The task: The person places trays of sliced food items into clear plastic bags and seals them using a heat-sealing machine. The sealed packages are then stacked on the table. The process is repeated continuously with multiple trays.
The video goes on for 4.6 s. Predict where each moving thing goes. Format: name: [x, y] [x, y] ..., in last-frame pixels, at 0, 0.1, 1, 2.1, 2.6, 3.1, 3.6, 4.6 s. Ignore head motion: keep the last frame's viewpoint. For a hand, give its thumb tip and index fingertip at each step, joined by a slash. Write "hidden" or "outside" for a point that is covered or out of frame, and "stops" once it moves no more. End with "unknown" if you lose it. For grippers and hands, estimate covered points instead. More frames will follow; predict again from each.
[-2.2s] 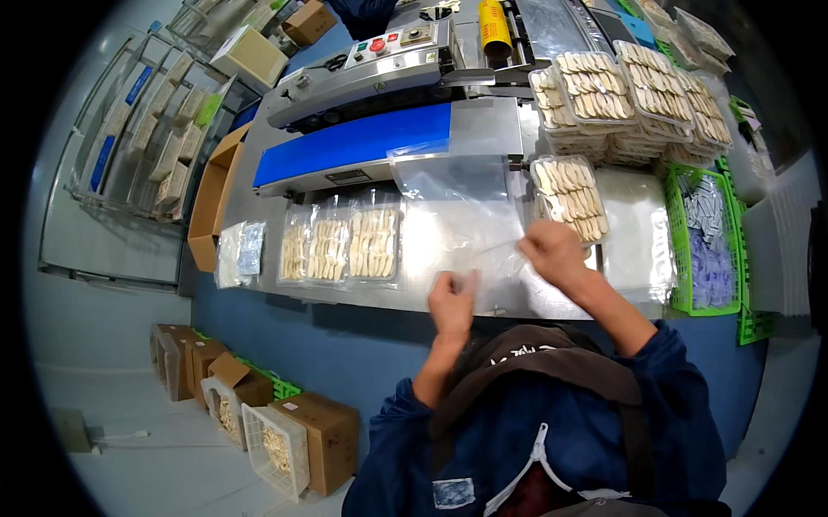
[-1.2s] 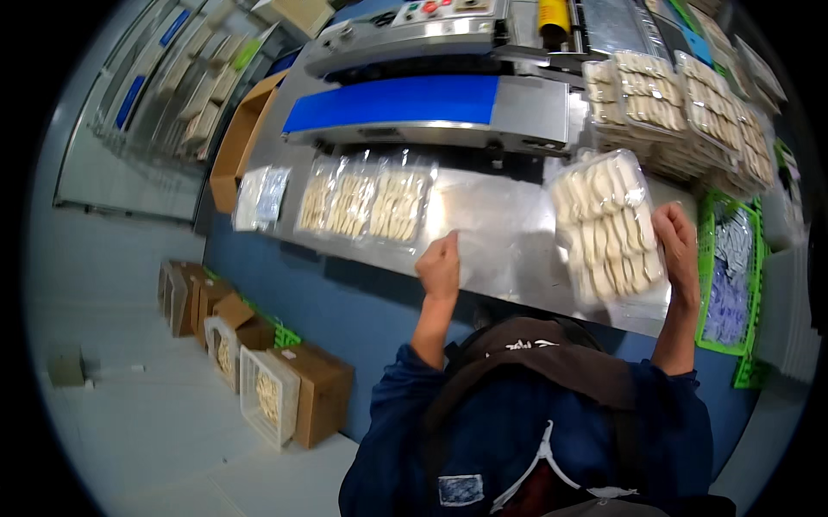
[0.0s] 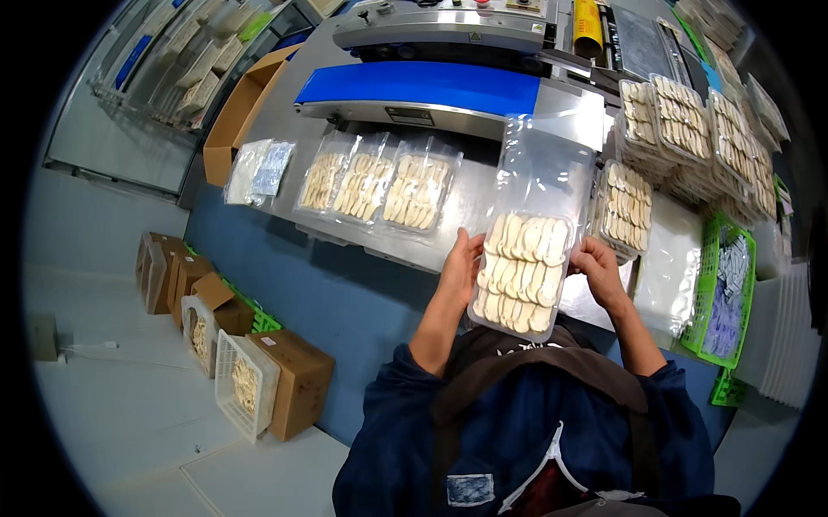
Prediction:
clear tray of pale slices: [521, 274] [517, 281] [489, 219] [551, 290] [554, 279] [583, 258] [609, 270] [583, 263]
clear plastic bag: [537, 213] [526, 218] [489, 215] [552, 290] [551, 275] [585, 257] [613, 269] [587, 260]
left hand: [475, 235]/[492, 237] [472, 232]/[485, 233] [477, 253]/[482, 253] [496, 235]/[517, 245] [509, 246]/[534, 246] [531, 233]/[558, 229] [557, 236]/[587, 241] [547, 245]/[563, 244]
right hand: [575, 253]/[574, 261] [572, 254]/[572, 263] [529, 234]/[529, 245] [609, 303]/[604, 306] [713, 285]/[715, 281] [729, 288]/[728, 292] [736, 294]/[736, 292] [722, 264]/[717, 269]

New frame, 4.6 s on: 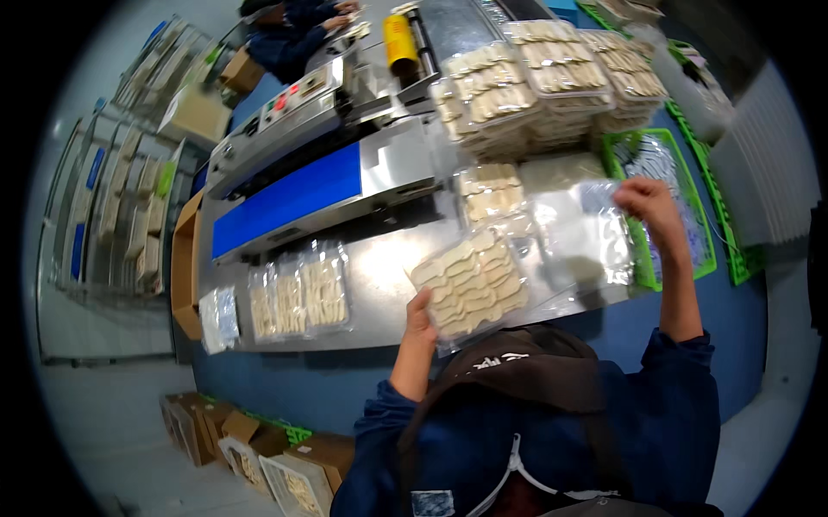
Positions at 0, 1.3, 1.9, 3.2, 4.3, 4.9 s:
clear tray of pale slices: [471, 284] [368, 274] stops
clear tray of pale slices: [492, 198] [492, 198] [492, 198] [418, 334] [423, 329] [378, 284]
clear plastic bag: [474, 279] [368, 270] stops
clear plastic bag: hidden [579, 217] [431, 249] [376, 277] [413, 316] [379, 281]
left hand: [427, 289]/[454, 273] [392, 306]/[371, 294] [432, 285]/[432, 296] [369, 297]/[363, 304] [417, 391]/[412, 376] [417, 312]/[420, 311]
right hand: [620, 195]/[619, 201] [602, 243]/[606, 248] [462, 246]/[464, 248] [434, 293]/[437, 302] [485, 353]/[492, 350] [409, 284]/[411, 297]

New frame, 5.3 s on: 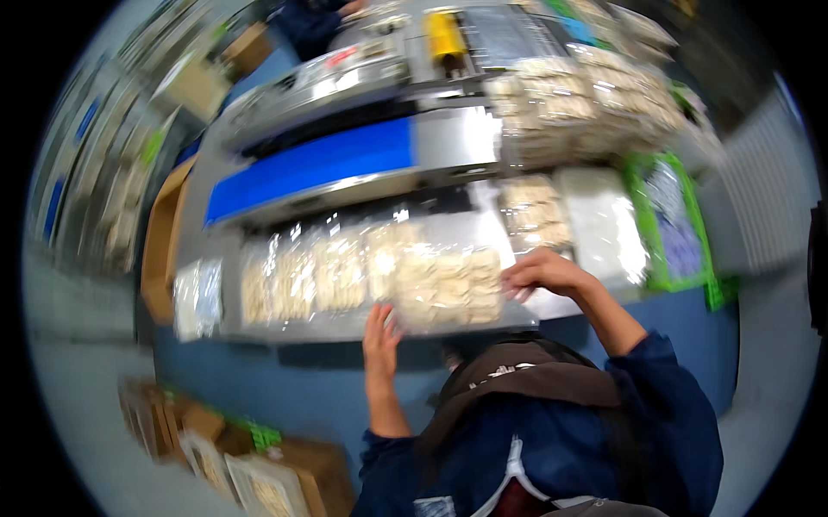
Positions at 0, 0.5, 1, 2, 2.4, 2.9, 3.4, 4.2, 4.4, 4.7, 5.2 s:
clear tray of pale slices: [448, 287] [490, 310] [532, 269] [504, 280] [500, 276] [461, 262] [464, 251] stops
clear tray of pale slices: [534, 213] [534, 213] [534, 213] [534, 213] [534, 213] [534, 213] [534, 213] [534, 213] [534, 213] [528, 215] [517, 254]
clear plastic bag: [452, 284] [501, 306] [542, 263] [509, 276] [504, 270] [462, 257] [463, 245] stops
clear plastic bag: hidden hidden hidden hidden hidden hidden [593, 222] [432, 241] [401, 277] [393, 249] [407, 260]
left hand: [373, 321]/[378, 307] [438, 301]/[461, 289] [472, 273]/[500, 253] [444, 281]/[466, 271] [452, 289]/[474, 273] [455, 291]/[463, 284] [394, 287]/[378, 284] [396, 291]/[373, 281] [385, 317]/[381, 308] [376, 301]/[379, 304] [391, 284]/[388, 291]
right hand: [516, 280]/[505, 280] [663, 230]/[671, 234] [602, 228]/[599, 221] [654, 170]/[653, 171] [527, 240]/[519, 241] [495, 257]/[491, 246] [614, 257]/[618, 256] [457, 305]/[458, 300] [545, 216]/[548, 217] [556, 210]/[559, 221] [548, 223]/[550, 228]

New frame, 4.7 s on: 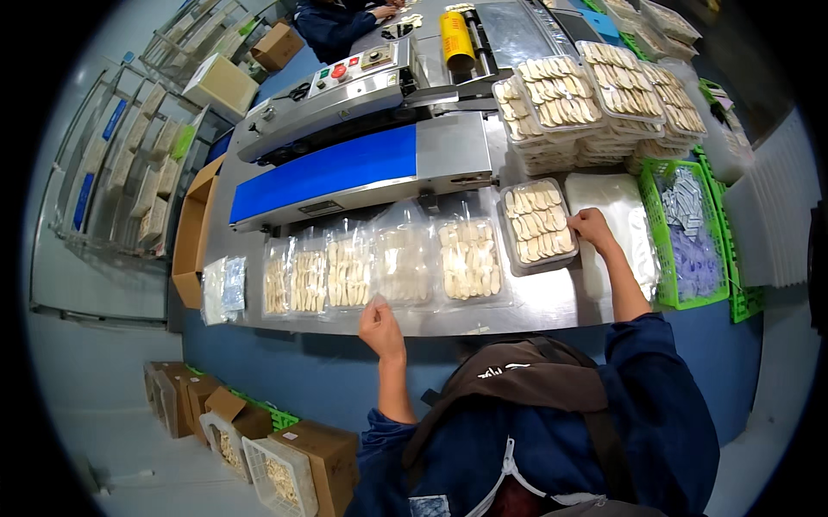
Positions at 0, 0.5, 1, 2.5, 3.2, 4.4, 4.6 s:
clear tray of pale slices: [540, 221] [513, 266] [449, 334] [436, 341] [418, 288] [520, 282] [552, 266]
clear plastic bag: [399, 252] [403, 271] [363, 279] [397, 322] [394, 298] [539, 277] [570, 261]
left hand: [379, 300]/[383, 303] [393, 286]/[391, 292] [393, 324]/[385, 317] [421, 371]/[417, 369] [456, 314]/[455, 308] [459, 281]/[484, 265] [482, 266]/[507, 251]
right hand: [568, 218]/[571, 228] [547, 235]/[549, 241] [497, 309]/[495, 312] [484, 317]/[489, 324] [466, 284]/[462, 304] [693, 241]/[695, 243] [655, 232]/[654, 234]

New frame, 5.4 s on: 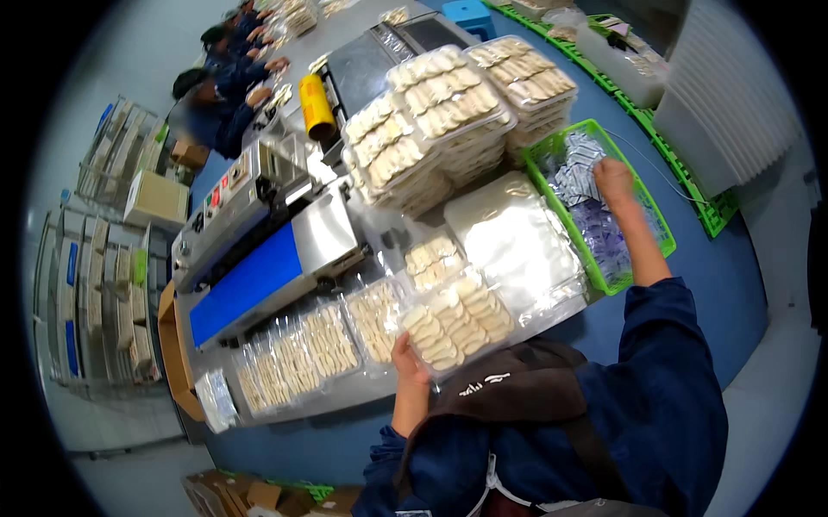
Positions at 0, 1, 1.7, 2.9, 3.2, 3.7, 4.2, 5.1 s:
clear tray of pale slices: [457, 322] [340, 380] [258, 382] [246, 389] stops
clear tray of pale slices: [433, 260] [433, 260] [433, 260] [433, 260] [442, 271] [436, 269] [397, 368] [383, 387]
clear plastic bag: [461, 318] [343, 368] [257, 378] [245, 383] stops
clear plastic bag: hidden hidden [518, 242] [363, 319] [342, 367] [325, 354] [328, 349] [372, 378]
left hand: [407, 333]/[427, 315] [336, 385]/[347, 369] [257, 404]/[259, 418] [354, 363]/[349, 365] [345, 397]/[328, 384] [329, 391]/[323, 388] [330, 370]/[331, 377] [380, 434]/[365, 416]
right hand: [597, 164]/[602, 168] [353, 317]/[354, 306] [532, 270]/[541, 270] [392, 352]/[388, 350] [457, 277]/[468, 268] [464, 262]/[470, 262] [396, 334]/[401, 338] [436, 381]/[442, 385]

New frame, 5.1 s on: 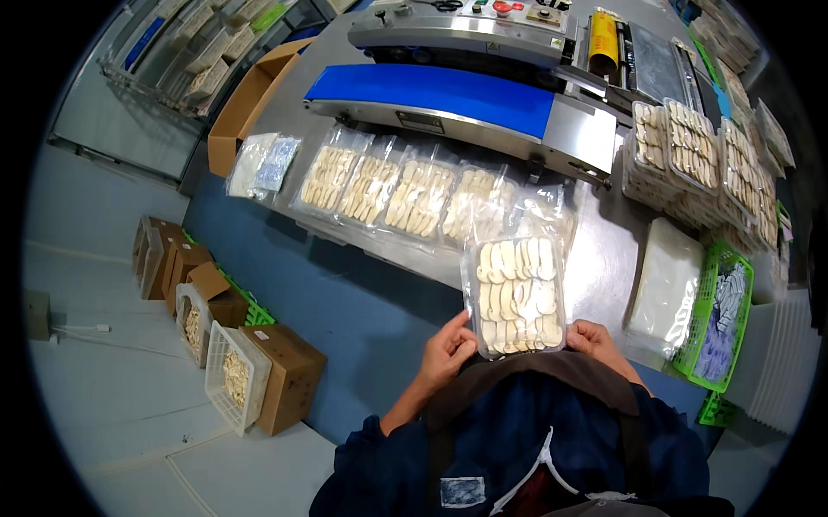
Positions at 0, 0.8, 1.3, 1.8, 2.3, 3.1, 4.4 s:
clear tray of pale slices: [517, 295] [489, 215] [537, 308] [552, 274] [590, 268] [585, 305] [376, 187]
clear plastic bag: [515, 278] [490, 220] [559, 309] [568, 276] [603, 271] [596, 313] [378, 181]
left hand: [472, 335]/[467, 305] [519, 288]/[520, 285] [477, 249]/[504, 256] [523, 260]/[540, 253] [560, 252]/[576, 250] [565, 272]/[583, 275] [356, 204]/[365, 201]
right hand: [568, 329]/[567, 336] [523, 248]/[515, 251] [651, 327]/[646, 323] [725, 325]/[723, 330] [735, 325]/[738, 322] [735, 289]/[733, 293] [640, 268]/[637, 264]

